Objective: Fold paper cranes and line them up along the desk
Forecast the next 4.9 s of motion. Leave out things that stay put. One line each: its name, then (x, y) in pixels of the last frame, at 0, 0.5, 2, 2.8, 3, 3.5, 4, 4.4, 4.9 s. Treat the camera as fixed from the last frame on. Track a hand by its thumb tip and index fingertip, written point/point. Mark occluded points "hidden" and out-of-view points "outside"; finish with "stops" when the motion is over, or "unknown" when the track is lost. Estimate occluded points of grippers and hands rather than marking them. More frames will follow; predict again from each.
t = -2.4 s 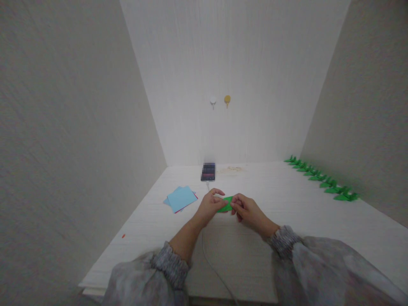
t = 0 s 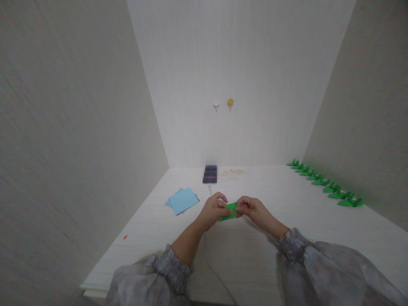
green folded paper crane: (230, 210) (232, 209) (238, 211) (238, 212) (239, 212) (238, 213) (240, 211) (238, 208) (238, 205)
left hand: (235, 213)/(226, 202) (235, 212)/(226, 202) (238, 220)/(231, 203) (237, 225)/(232, 205) (238, 220)/(232, 205) (236, 222)/(230, 206) (236, 217)/(235, 206) (235, 209)/(232, 209) (235, 208)/(234, 203)
right hand: (236, 208)/(239, 208) (238, 204)/(243, 199) (234, 210)/(234, 200) (238, 208)/(238, 198) stops

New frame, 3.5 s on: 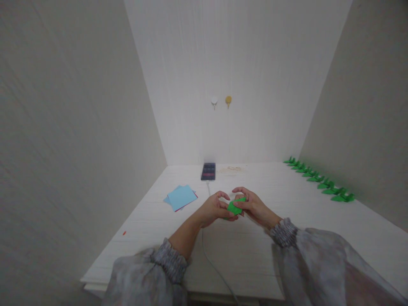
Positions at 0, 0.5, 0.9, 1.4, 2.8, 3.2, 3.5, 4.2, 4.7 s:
green folded paper crane: (236, 207) (237, 205) (236, 202) (236, 199) (231, 199) stops
left hand: (234, 215)/(228, 200) (234, 210)/(232, 200) (233, 203)/(230, 203) (233, 201)/(232, 198) (228, 199)/(224, 194) (230, 203)/(226, 194) stops
right hand: (235, 203)/(234, 193) (236, 201)/(236, 192) (234, 199)/(235, 195) (235, 196)/(235, 193) (234, 205)/(231, 206) (234, 203)/(233, 203) stops

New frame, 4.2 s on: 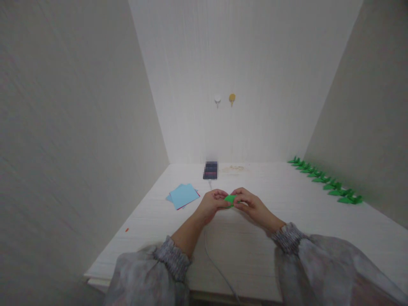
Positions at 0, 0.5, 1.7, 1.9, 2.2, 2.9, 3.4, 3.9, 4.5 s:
right hand: (235, 204)/(233, 205) (235, 200)/(236, 203) (234, 203)/(234, 195) (235, 203)/(236, 186) (234, 204)/(237, 187) (235, 201)/(236, 208) (236, 197)/(235, 208) (237, 199)/(241, 208) (238, 200)/(242, 208)

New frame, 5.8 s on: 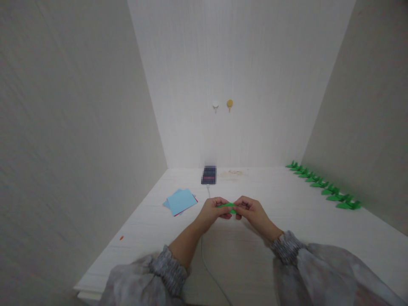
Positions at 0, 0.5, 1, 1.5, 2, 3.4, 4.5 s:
left hand: (233, 208)/(231, 207) (232, 209)/(228, 206) (231, 205)/(228, 204) (231, 205)/(227, 200) (231, 205)/(226, 199) (236, 213)/(226, 196) (231, 209)/(220, 195)

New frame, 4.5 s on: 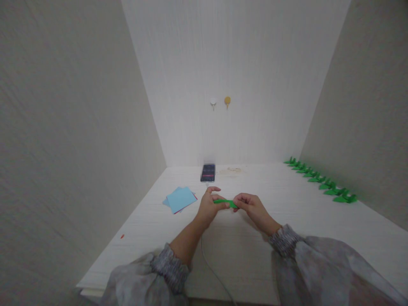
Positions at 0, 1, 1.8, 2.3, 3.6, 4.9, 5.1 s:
green folded paper crane: (229, 203) (233, 206) (220, 195) (221, 195) (229, 200) (229, 198) (231, 197)
left hand: (230, 205)/(219, 192) (231, 206)/(220, 195) (221, 195)/(213, 190) (221, 195)/(212, 190) (233, 203)/(229, 201) (231, 200)/(229, 201) (230, 200)/(231, 201)
right hand: (233, 200)/(234, 205) (239, 191)/(236, 200) (214, 175)/(210, 168) (215, 176)/(211, 168) (231, 199)/(231, 202) stops

